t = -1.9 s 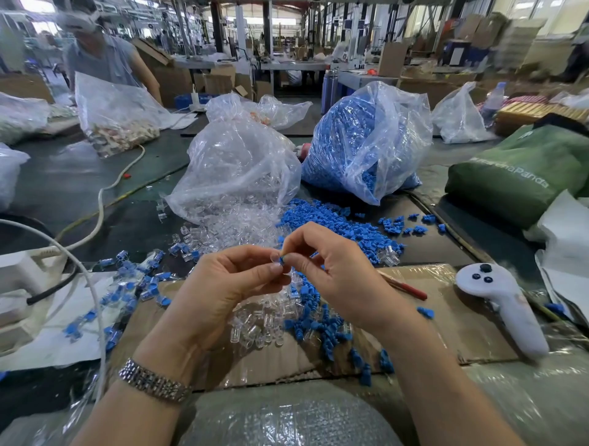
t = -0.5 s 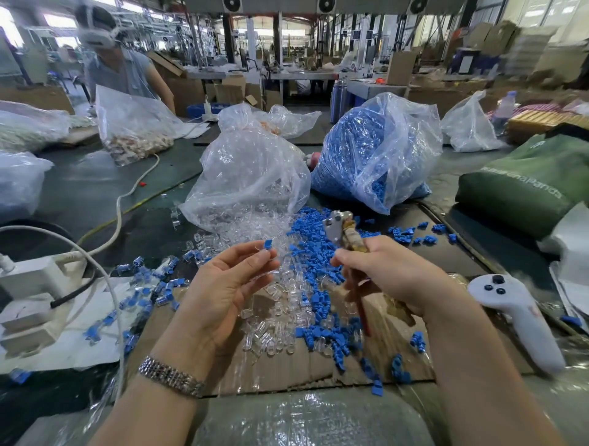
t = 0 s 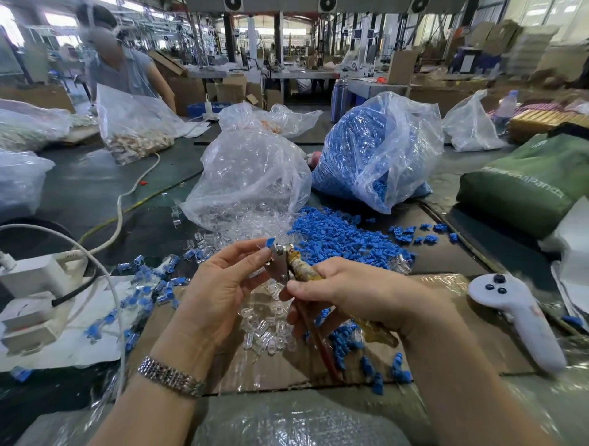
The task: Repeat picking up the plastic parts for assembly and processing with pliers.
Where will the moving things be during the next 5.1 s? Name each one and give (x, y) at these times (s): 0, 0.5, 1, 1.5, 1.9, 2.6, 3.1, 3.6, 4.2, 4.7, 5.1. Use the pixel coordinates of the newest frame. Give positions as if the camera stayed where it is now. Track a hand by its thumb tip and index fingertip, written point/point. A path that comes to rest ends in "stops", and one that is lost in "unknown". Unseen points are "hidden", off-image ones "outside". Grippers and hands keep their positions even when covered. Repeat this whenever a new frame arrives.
red-handled pliers: (311, 292) (312, 293) (331, 275) (364, 268) (354, 264) (416, 304) (416, 304) (416, 304) (416, 304) (359, 275) (367, 254)
small blue and clear plastic part: (270, 244) (274, 247) (243, 243) hidden hidden hidden hidden hidden hidden hidden hidden
small blue plastic part: hidden hidden hidden hidden hidden hidden (314, 256) (292, 259) (290, 267) (285, 257) (276, 249)
left hand: (267, 257)/(269, 246) (271, 257)/(275, 248) (247, 250)/(243, 246) (273, 279)/(278, 273) (278, 283)/(276, 277) (270, 280)/(267, 282) (277, 279)/(280, 262) (283, 275)/(292, 264) (287, 280)/(295, 265) (278, 270)/(284, 256) (272, 263)/(276, 250)
right hand: (286, 288)/(291, 309) (286, 279)/(293, 307) (301, 255)/(308, 282) (354, 271)/(377, 267) (341, 269)/(364, 256) (329, 270)/(334, 270) (313, 262)/(318, 256) (299, 257)/(298, 256) (297, 265)/(294, 264) (346, 284)/(377, 285) (363, 261)/(375, 280)

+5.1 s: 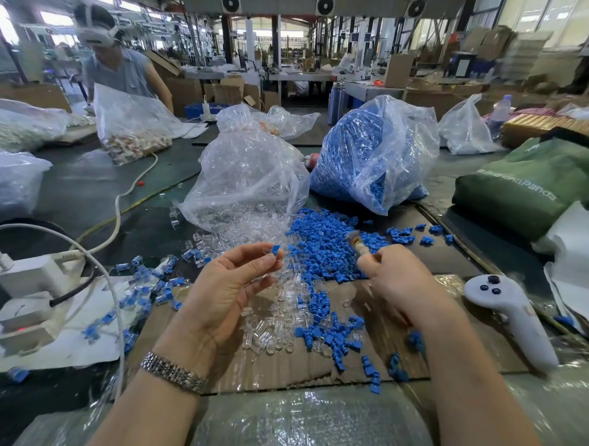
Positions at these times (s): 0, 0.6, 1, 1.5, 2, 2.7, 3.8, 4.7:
red-handled pliers: (364, 255) (309, 292) (312, 290) (345, 264) (372, 269) (419, 293) stops
small blue plastic part: (275, 249) (273, 246) (276, 246) (220, 249) hidden hidden hidden hidden
left hand: (271, 263)/(275, 250) (274, 262)/(274, 247) (272, 259)/(277, 247) (221, 252)/(222, 245) (259, 306)/(262, 303) (260, 287)/(267, 273) (281, 278)/(285, 267) (290, 281)/(297, 268)
right hand: (360, 262)/(373, 281) (293, 293)/(293, 311) (288, 279)/(298, 305) (320, 248)/(332, 271) (353, 273)/(375, 276) (336, 268)/(339, 266) (298, 266)/(294, 263) (299, 269)/(297, 270)

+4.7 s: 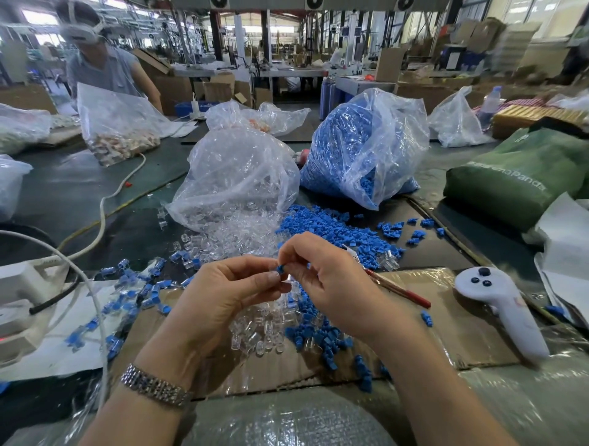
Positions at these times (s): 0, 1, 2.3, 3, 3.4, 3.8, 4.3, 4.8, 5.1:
red-handled pliers: (391, 285) (357, 258) (295, 291) (354, 269) (407, 293) stops
small blue plastic part: (280, 269) (257, 244) (261, 246) hidden hidden hidden hidden hidden hidden
small blue plastic part: hidden hidden hidden hidden hidden hidden hidden (294, 256) (283, 265)
left hand: (277, 280)/(284, 267) (252, 256)/(256, 246) (257, 257)/(260, 249) (207, 271)/(206, 255) (266, 285)/(274, 273) (272, 290)/(273, 290) (264, 280)/(260, 277) (273, 285)/(272, 267) (275, 281)/(281, 265)
right hand: (287, 268)/(284, 269) (343, 251)/(350, 270) (281, 276)/(285, 302) (346, 275)/(368, 275) (313, 267)/(315, 260) (307, 269)/(312, 263) (323, 263)/(324, 261) (293, 265)/(291, 255) (291, 266)/(287, 260)

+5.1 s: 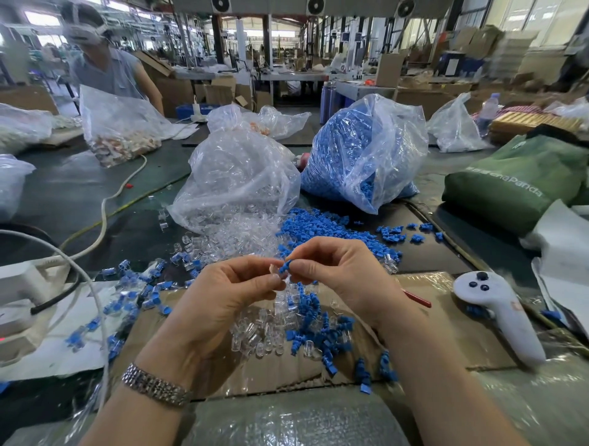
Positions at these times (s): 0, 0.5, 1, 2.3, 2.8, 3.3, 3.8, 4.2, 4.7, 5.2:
red-handled pliers: (414, 297) (414, 297) (351, 265) (302, 295) (297, 292) (352, 269) (350, 272) (411, 306) stops
small blue plastic part: (284, 268) (281, 275) (281, 269) (269, 253) (262, 247) hidden hidden hidden hidden hidden
left hand: (277, 283)/(282, 267) (279, 290)/(282, 274) (278, 280)/(278, 265) (265, 265)/(268, 250) (257, 258)/(259, 246) (257, 280)/(267, 272) (270, 289)/(267, 295) (263, 281)/(255, 284) (269, 287)/(267, 277) (277, 290)/(273, 266)
right hand: (292, 268)/(288, 263) (286, 276)/(283, 273) (323, 261)/(343, 250) (288, 294)/(296, 310) (282, 274)/(286, 302) (345, 273)/(367, 283) (334, 282)/(363, 273) (306, 291)/(319, 290) (306, 294)/(322, 292) (296, 266)/(298, 268)

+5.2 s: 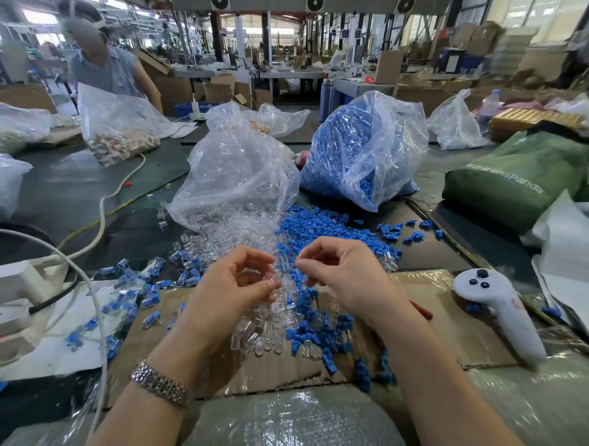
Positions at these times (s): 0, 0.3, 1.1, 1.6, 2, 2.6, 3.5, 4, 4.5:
red-handled pliers: (419, 308) (419, 308) (419, 308) (419, 308) (419, 308) (353, 275) (308, 292) (306, 294) (301, 290)
small blue plastic part: hidden (277, 278) (285, 270) (283, 270) (283, 271) (276, 260) (261, 244) (267, 252) (262, 251)
small clear plastic part: (271, 277) (273, 274) (279, 266) (276, 267) hidden hidden hidden hidden hidden
left hand: (277, 289)/(273, 264) (283, 296)/(288, 241) (282, 282)/(285, 264) (279, 282)/(285, 268) (280, 282)/(284, 267) (269, 275)/(274, 260) (259, 259)/(258, 244) (266, 267)/(266, 252) (262, 260)/(265, 249)
right hand: (296, 264)/(298, 266) (280, 273)/(279, 274) (288, 268)/(287, 268) (286, 269)/(285, 269) (287, 270)/(286, 271) (339, 290)/(370, 291) (295, 298)/(297, 312) (291, 297)/(294, 311) (276, 280)/(288, 307)

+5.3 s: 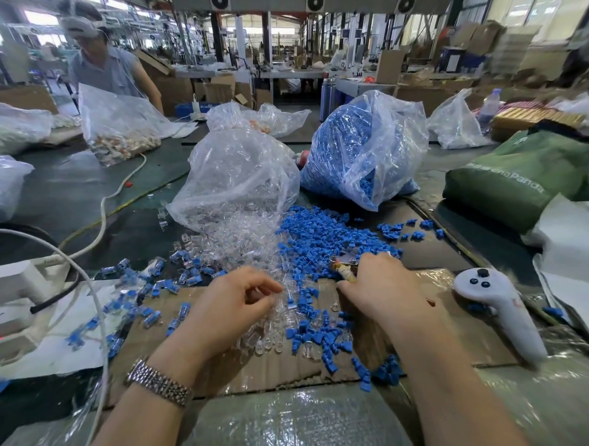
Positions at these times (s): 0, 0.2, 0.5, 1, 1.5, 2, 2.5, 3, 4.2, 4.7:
red-handled pliers: (350, 273) (345, 266) (409, 303) (409, 303) (409, 303) (409, 303) (409, 303) (409, 303) (351, 282) (360, 263)
small blue plastic part: hidden hidden hidden hidden hidden hidden (293, 261) (287, 266) (274, 258) (262, 246)
small clear plastic part: hidden hidden hidden hidden (266, 280) (277, 272) (281, 271) (281, 269) hidden hidden
left hand: (276, 297)/(283, 292) (274, 297)/(277, 295) (274, 299)/(276, 295) (273, 299)/(272, 294) (269, 287)/(271, 278) (273, 280)/(272, 273) (274, 278)/(281, 261) (275, 272)/(288, 264) (268, 271)/(273, 259) (255, 260)/(260, 250)
right hand: (337, 279)/(361, 275) (326, 277)/(353, 257) (307, 284)/(316, 283) (308, 278)/(318, 278) (310, 266)/(312, 264) (301, 264)/(303, 264) (299, 260)/(294, 261) (293, 264)/(290, 259) (330, 292)/(367, 277) (342, 264)/(350, 280)

